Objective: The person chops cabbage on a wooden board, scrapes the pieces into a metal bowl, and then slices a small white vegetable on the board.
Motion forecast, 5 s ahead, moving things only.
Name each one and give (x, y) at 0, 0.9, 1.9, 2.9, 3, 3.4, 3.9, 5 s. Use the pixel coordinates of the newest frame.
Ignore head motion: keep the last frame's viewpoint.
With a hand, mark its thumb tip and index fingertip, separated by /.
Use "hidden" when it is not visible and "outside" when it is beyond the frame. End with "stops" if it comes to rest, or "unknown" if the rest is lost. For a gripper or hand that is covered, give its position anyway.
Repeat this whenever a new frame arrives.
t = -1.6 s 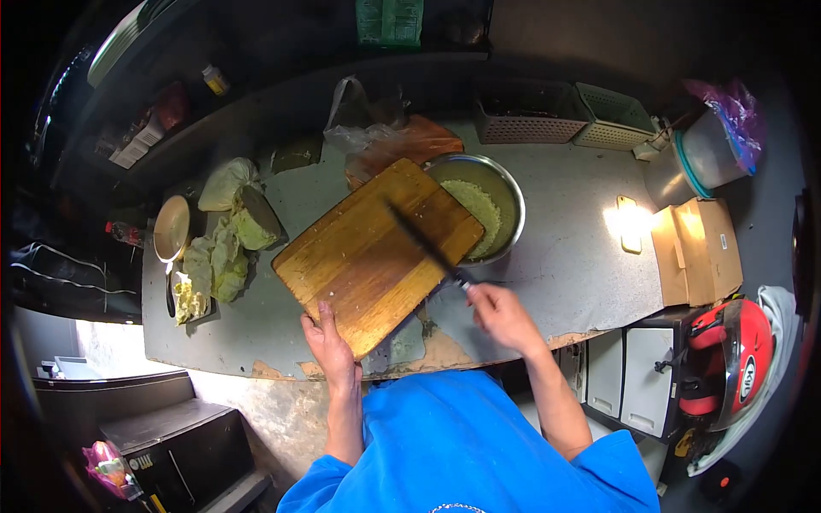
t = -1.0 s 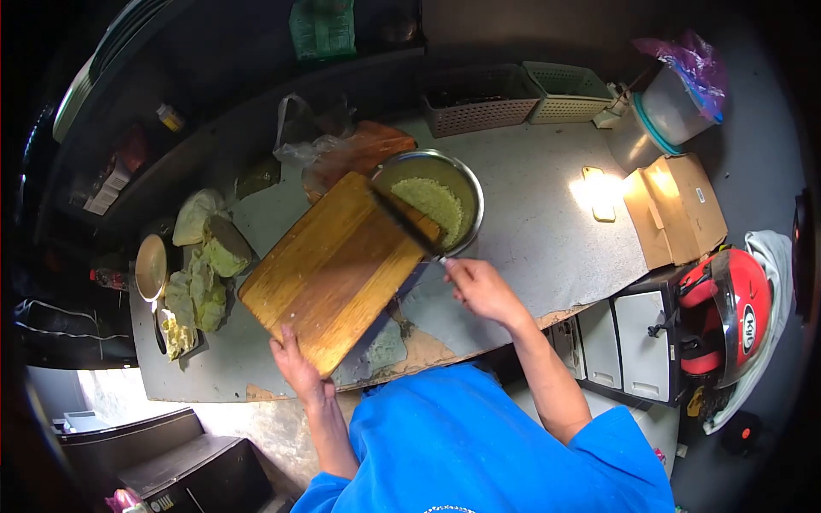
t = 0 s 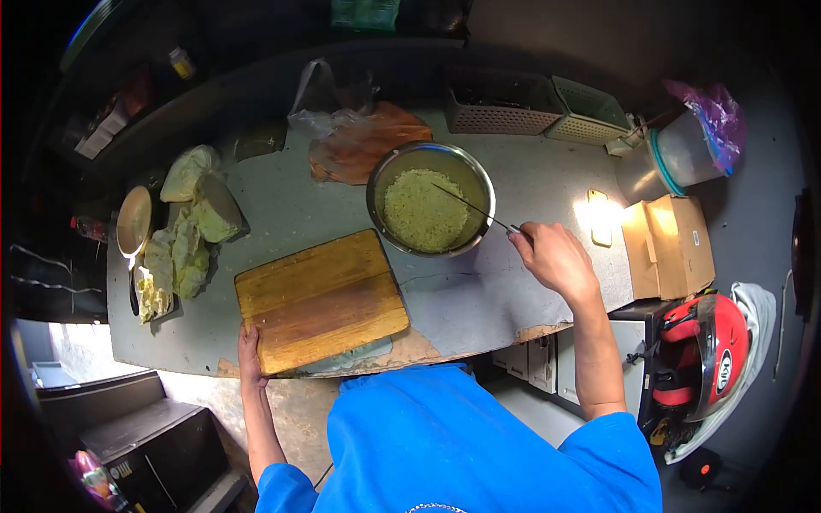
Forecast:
long dark-bladed knife: (488, 215) (510, 189) (506, 193) (494, 201) (457, 203) (354, 300) (342, 295) (368, 320)
broad white cabbage leaf piece: hidden hidden hidden hidden hidden hidden (180, 255) (323, 293)
left hand: (253, 325)/(256, 311) (423, 220)/(410, 179) (448, 222)/(444, 205) (341, 306)/(339, 297) (308, 325)/(305, 316) (201, 282)/(191, 273) (163, 271)/(158, 260) (322, 316)/(326, 297)
right hand: (514, 238)/(523, 246) (520, 220)/(507, 233) (502, 229)/(504, 231) (499, 251)/(498, 251) (473, 268)/(472, 262) (385, 336)/(393, 323) (357, 336)/(368, 326) (373, 370)/(379, 362)

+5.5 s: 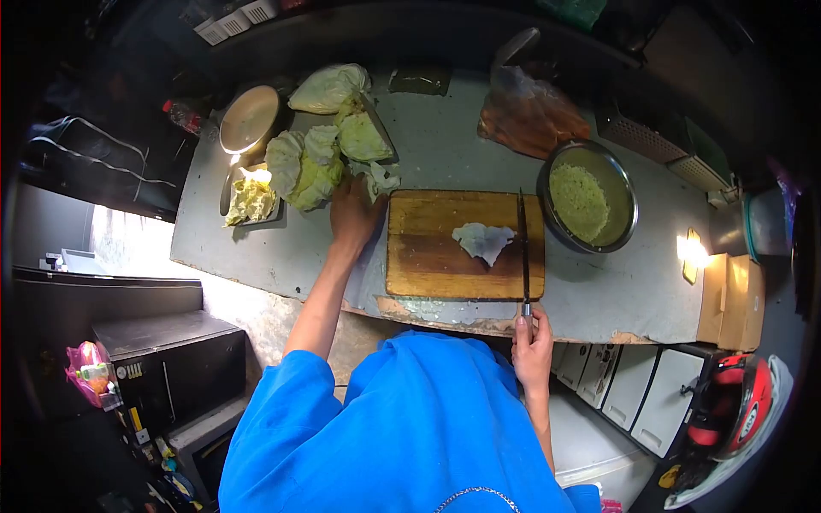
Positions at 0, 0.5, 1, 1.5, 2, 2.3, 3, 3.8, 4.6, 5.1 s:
long dark-bladed knife: (526, 269) (517, 239) (524, 243) (519, 262) (513, 268) (515, 269) (513, 254) (512, 243) (510, 245) (479, 241)
broad white cabbage leaf piece: (484, 241) (484, 241) (484, 241) (484, 241) (484, 241) (484, 241) (484, 241) (484, 241) (464, 245) (429, 257)
narrow pale cabbage leaf piece: (373, 183) (448, 249) (438, 274) (438, 274) (438, 274) (438, 274) (449, 270) hidden hidden hidden
small pale cabbage leaf scrap: (387, 181) (387, 181) (386, 180) (409, 230) (408, 230) (424, 230) (450, 260) hidden hidden hidden
large pale green cabbage leaf: (285, 159) (285, 159) (285, 159) (285, 159) (285, 159) (285, 159) (285, 159) (298, 147) (294, 157) (294, 157)
left hand: (377, 193)/(363, 174) (432, 238)/(438, 201) (384, 196)/(382, 184) (422, 228)/(419, 224) (417, 247)/(417, 235) (425, 254)/(432, 243) (450, 285)/(443, 258) (323, 151)/(312, 130) (469, 275)/(469, 242) (455, 279)/(438, 254)
right hand: (520, 319)/(523, 316) (518, 296)/(526, 288) (523, 299)/(530, 293) (521, 316)/(528, 307) (521, 322)/(528, 312) (521, 325)/(527, 315) (516, 305)/(524, 296) (518, 291)/(529, 277) (521, 287)/(519, 287) (497, 280)/(496, 287)

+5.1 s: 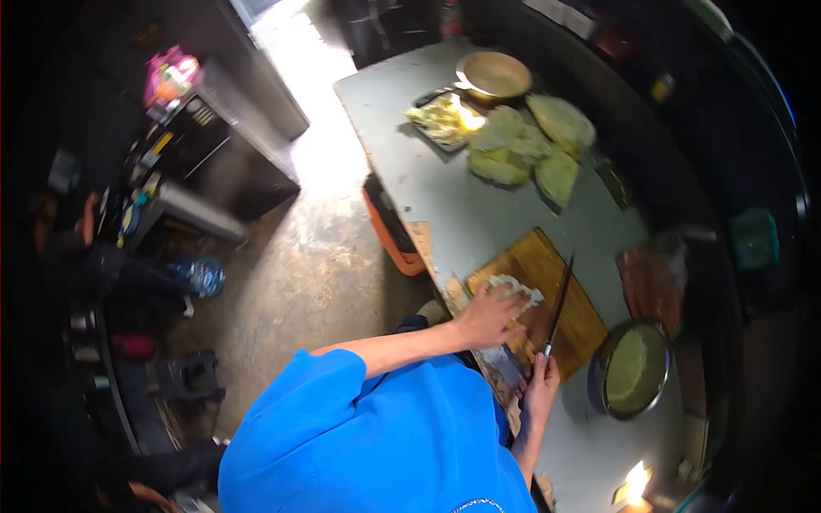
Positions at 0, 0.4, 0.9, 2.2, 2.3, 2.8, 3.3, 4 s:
long dark-bladed knife: (555, 318) (555, 309) (563, 319) (557, 329) (562, 326) (554, 337) stops
broad white cabbage leaf piece: (518, 292) (517, 289) (528, 295) (540, 303) stops
left hand: (519, 323)/(528, 297) (523, 323)/(532, 295) (531, 330)/(545, 301) (539, 329)/(557, 315) (540, 325)/(558, 311) (541, 325)/(555, 311) (542, 321)/(554, 307) (540, 319)/(552, 303)
right hand: (542, 353)/(534, 357) (542, 343)/(540, 355) (540, 351)/(544, 348) (542, 363)/(546, 362) (546, 363)/(555, 363) (627, 464)/(633, 472) (638, 491)/(642, 493) (636, 499)/(645, 502)

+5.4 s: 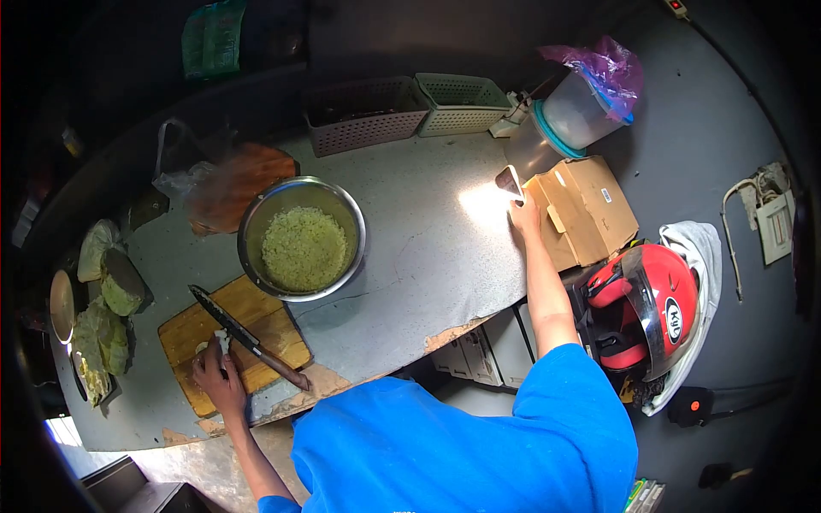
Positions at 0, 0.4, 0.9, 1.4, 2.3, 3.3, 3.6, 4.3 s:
long dark-bladed knife: (248, 341) (248, 341) (248, 341) (248, 341) (218, 370) (210, 378) (210, 386) (239, 364)
smartphone in a light case: (511, 185) (505, 184) (490, 197) hidden hidden hidden hidden (483, 207)
broad white cabbage leaf piece: hidden (215, 346) (210, 354) (199, 361) (189, 359) (186, 373) (192, 371) (205, 364)
right hand: (511, 201)/(520, 188) (513, 194)/(515, 188) (491, 212)/(493, 213) (275, 357)/(276, 333) (223, 405)/(255, 409) (216, 402)/(243, 419) (214, 407)/(242, 428) (249, 388)/(256, 399)

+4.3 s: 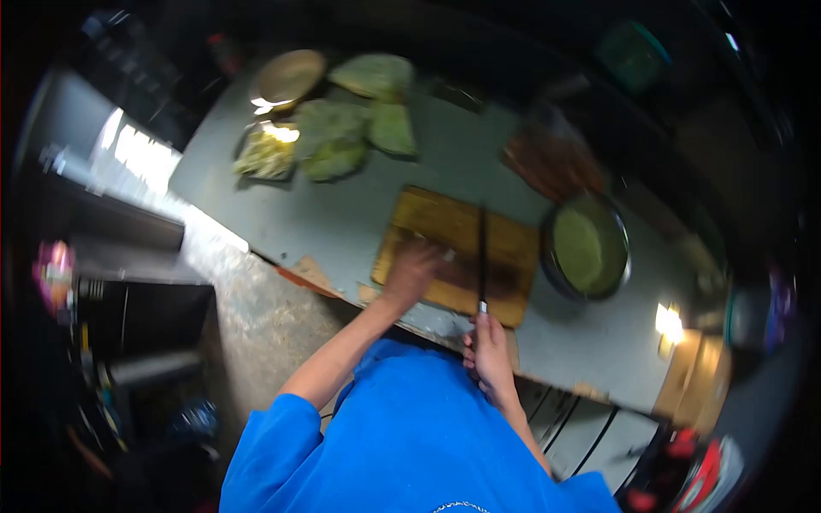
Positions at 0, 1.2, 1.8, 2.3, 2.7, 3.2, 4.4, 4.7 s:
long dark-bladed knife: (482, 285) (458, 297) (451, 292) (448, 289) (453, 288) (460, 289) (446, 291) (444, 284)
right hand: (481, 311)/(470, 321) (455, 332)/(448, 347) (449, 326)/(447, 337) (450, 326)/(448, 340) (455, 324)/(453, 342) (459, 322)/(457, 341) (449, 322)/(450, 339) (449, 316)/(453, 331)

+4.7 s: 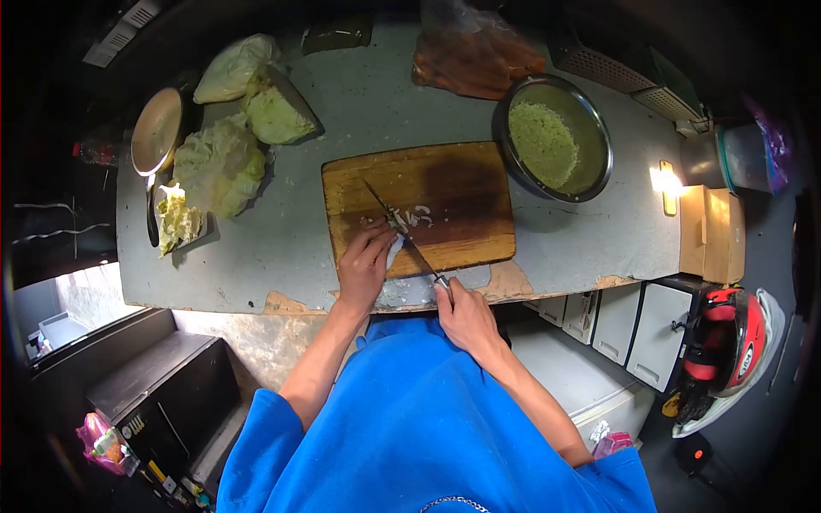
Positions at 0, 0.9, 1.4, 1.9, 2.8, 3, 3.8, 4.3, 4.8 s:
long dark-bladed knife: (417, 253) (419, 259) (420, 260) (416, 251) (492, 217) (482, 217) (489, 234) (458, 257) (459, 254)
left hand: (390, 239)/(393, 230) (387, 237)/(390, 230) (387, 235)/(388, 228) (385, 237)/(386, 228) (393, 247)/(371, 228) (397, 249)/(379, 229) (416, 245)/(401, 230) (415, 245)/(395, 234) (414, 245)/(392, 234)
right hand: (438, 286)/(450, 296) (437, 291)/(449, 302) (439, 296)/(448, 308) (435, 283)/(447, 292) (512, 254)/(518, 265) (517, 255)/(519, 247) (519, 265)/(504, 238) (500, 286)/(476, 257) (500, 282)/(476, 255)

